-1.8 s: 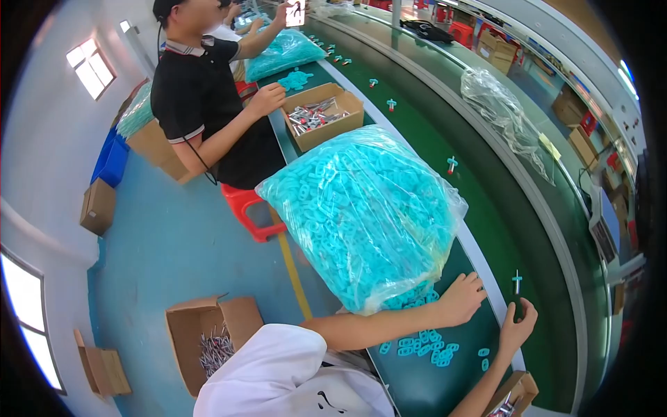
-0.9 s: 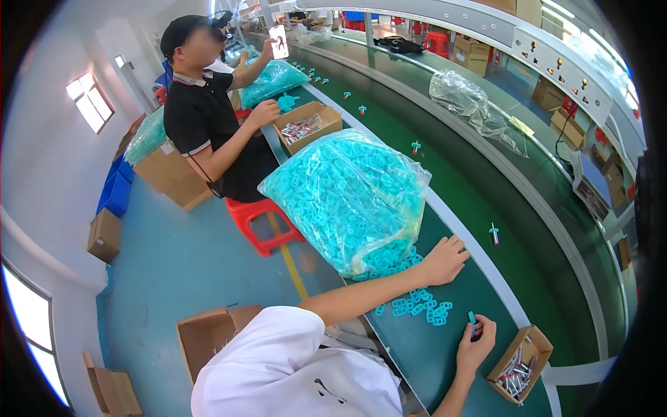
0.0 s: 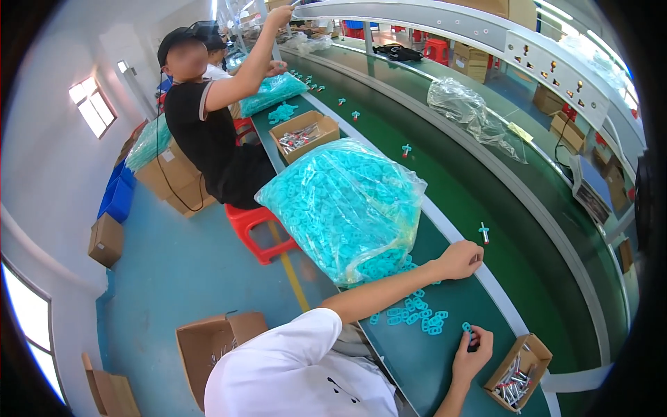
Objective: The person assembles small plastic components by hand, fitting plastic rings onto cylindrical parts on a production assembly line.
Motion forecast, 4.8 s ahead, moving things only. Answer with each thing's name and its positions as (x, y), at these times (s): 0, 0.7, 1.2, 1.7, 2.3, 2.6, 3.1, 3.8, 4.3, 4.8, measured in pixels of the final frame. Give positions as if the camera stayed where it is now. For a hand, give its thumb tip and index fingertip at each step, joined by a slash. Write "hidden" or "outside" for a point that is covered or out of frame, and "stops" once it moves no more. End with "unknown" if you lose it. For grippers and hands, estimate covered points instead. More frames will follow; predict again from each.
teal plastic oval ring: (467, 327) (462, 327) (473, 329) (466, 313) (467, 283) (456, 274) (458, 280) (457, 264) stops
metal cylinder with red cap: hidden hidden hidden hidden hidden hidden hidden (465, 281) (458, 266) (457, 267)
left hand: (476, 267)/(475, 264) (416, 306)/(424, 287) (411, 306)/(421, 289) (460, 317)/(464, 310) (459, 289)/(461, 285) (448, 278)/(453, 274) (449, 281)/(454, 277) (449, 268)/(453, 262) stops
right hand: (468, 337)/(473, 331) (464, 331)/(472, 327) (480, 336)/(488, 329) (484, 331)/(494, 319) (523, 369)/(532, 359) (514, 368)/(520, 361) (514, 379)/(518, 375) (462, 294)/(467, 284) (454, 276)/(460, 272) (451, 275)/(455, 275)

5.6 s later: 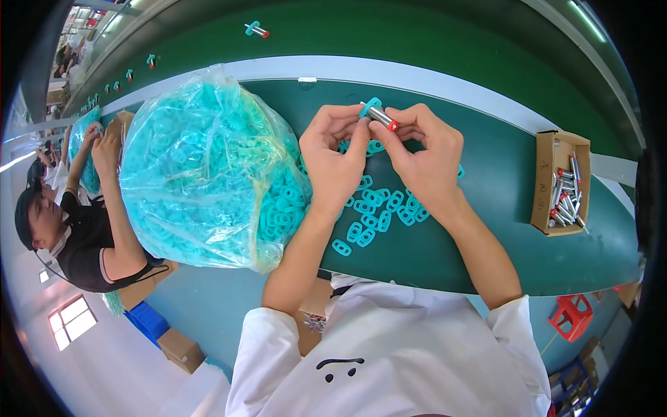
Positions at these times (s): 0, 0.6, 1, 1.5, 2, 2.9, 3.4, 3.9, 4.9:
teal plastic oval ring: (370, 107) (368, 110) (365, 108) (365, 106) (368, 106) (425, 36) stops
metal cylinder with red cap: (382, 118) (381, 119) (379, 118) (378, 116) (383, 115) (435, 47) stops
teal plastic oval ring: hidden hidden hidden hidden hidden (390, 144) (396, 140) (371, 127) (363, 116)
metal cylinder with red cap: hidden hidden hidden hidden hidden hidden hidden (475, 118) (390, 127)
left hand: (365, 119)/(362, 110) (364, 125)/(361, 114) (362, 125)/(359, 112) (362, 124)/(359, 111) (363, 124)/(360, 113) (377, 149)/(383, 132) (399, 142)/(402, 129) (383, 128)/(382, 115) (367, 126)/(363, 109)
right hand: (374, 125)/(389, 117) (369, 125)/(391, 127) (370, 125)/(390, 122) (372, 126)/(387, 120) (376, 124)/(388, 120) (561, 169)/(564, 159) (572, 166)/(576, 149) (478, 115)/(486, 106) (398, 140)/(409, 126)

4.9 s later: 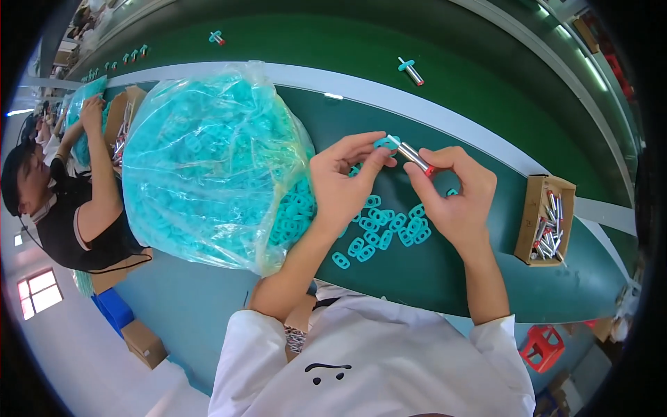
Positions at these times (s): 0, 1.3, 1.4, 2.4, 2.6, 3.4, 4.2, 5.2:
teal plastic oval ring: (387, 143) (399, 145) (401, 146) (405, 148) (411, 143) (436, 74) stops
metal cylinder with red cap: (414, 157) (410, 159) (411, 159) (419, 156) (425, 150) (446, 85) stops
left hand: (384, 152)/(382, 135) (383, 154)/(386, 144) (383, 153)/(386, 145) (387, 158)/(386, 153) (392, 159)/(394, 142) (378, 184)/(366, 162) (388, 189)/(395, 179) (398, 141)/(411, 127)
right hand: (413, 169)/(425, 158) (395, 163)/(406, 154) (397, 162)/(408, 153) (404, 162)/(410, 155) (412, 156)/(418, 147) (573, 184)/(580, 176) (552, 194)/(559, 196) (446, 143)/(453, 132)

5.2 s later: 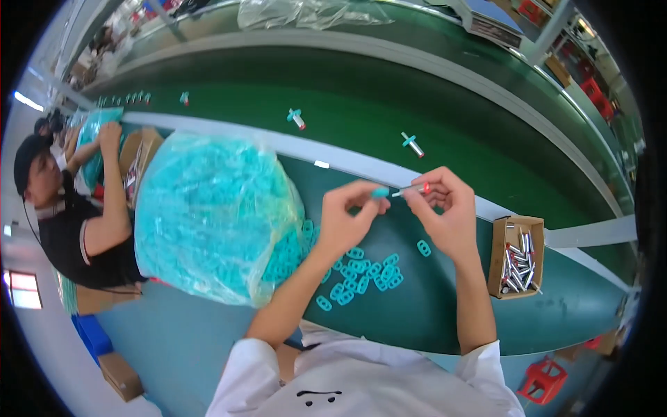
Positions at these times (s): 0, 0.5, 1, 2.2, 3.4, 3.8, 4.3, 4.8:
metal cylinder with red cap: (413, 190) (416, 186) (404, 190) (407, 194) (397, 195) stops
left hand: (374, 200)/(385, 188) (376, 199)/(380, 183) (377, 199)/(379, 186) (376, 195)/(372, 180) (376, 196)/(378, 187) (374, 193)/(376, 188) (379, 203)/(378, 180) (378, 205)/(383, 184)
right hand: (411, 199)/(417, 189) (413, 195)/(421, 189) (400, 203)/(410, 199) (396, 204)/(405, 204) (384, 203)/(392, 197) (385, 203)/(393, 194) stops

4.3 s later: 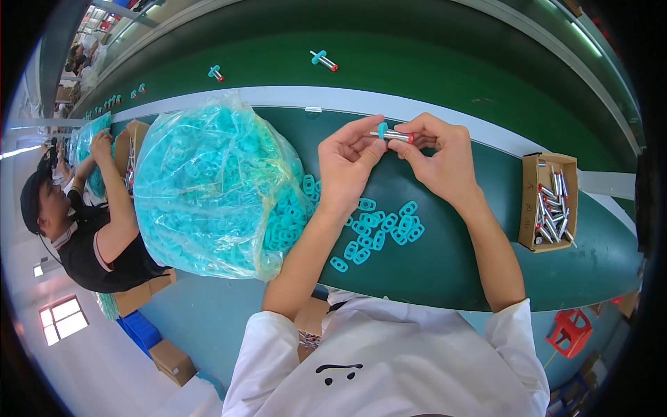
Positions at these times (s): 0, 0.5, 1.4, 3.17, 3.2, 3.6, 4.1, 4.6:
teal plastic oval ring: (382, 130) (384, 134) (382, 71) stops
metal cylinder with red cap: (397, 136) (400, 137) (394, 76) stops
left hand: (385, 143)/(380, 116) (385, 146)/(386, 120) (374, 160)/(377, 144) (390, 150)/(393, 129) (391, 150)/(394, 130) (391, 153)/(394, 135) (387, 141)/(394, 131) (390, 142)/(392, 139)
right hand: (396, 144)/(400, 133) (397, 146)/(402, 136) (527, 134)/(535, 122) (406, 155)/(410, 147) (407, 153)/(411, 146) (409, 152)/(414, 148) (404, 154)/(410, 148) (406, 154)/(417, 147)

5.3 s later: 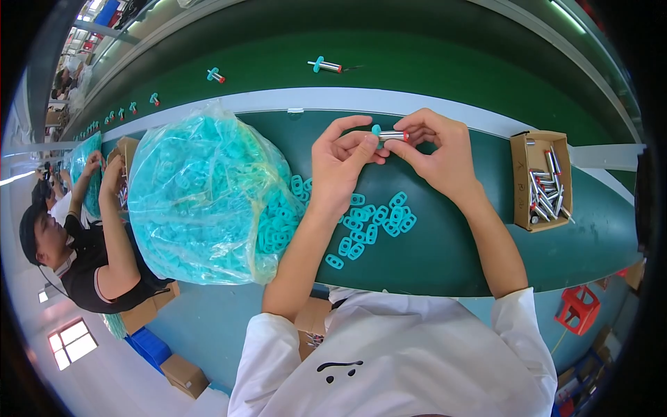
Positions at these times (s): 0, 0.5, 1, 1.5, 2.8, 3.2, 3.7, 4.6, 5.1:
teal plastic oval ring: (376, 132) (375, 137) (377, 138) (433, 64) (400, 60) stops
metal cylinder with red cap: (392, 136) (393, 139) (393, 140) (447, 68) (412, 64) stops
teal plastic oval ring: hidden hidden hidden hidden (395, 166) (371, 135) stops
metal cylinder with red cap: hidden hidden hidden hidden (443, 122) (408, 139) (397, 144) (389, 140) (388, 138)
left hand: (373, 136)/(371, 124) (377, 143)/(377, 127) (379, 144)/(379, 130) (391, 150)/(380, 122) (393, 170)/(390, 158) (376, 139)/(373, 133) (378, 142)/(381, 119) stops
right hand: (393, 145)/(397, 130) (395, 147)/(399, 138) (395, 149)/(400, 139) (440, 72)/(449, 69) (441, 131)/(454, 128) (409, 149)/(426, 145) (399, 155)/(412, 152) (389, 147)/(398, 145) (389, 146)/(394, 143)

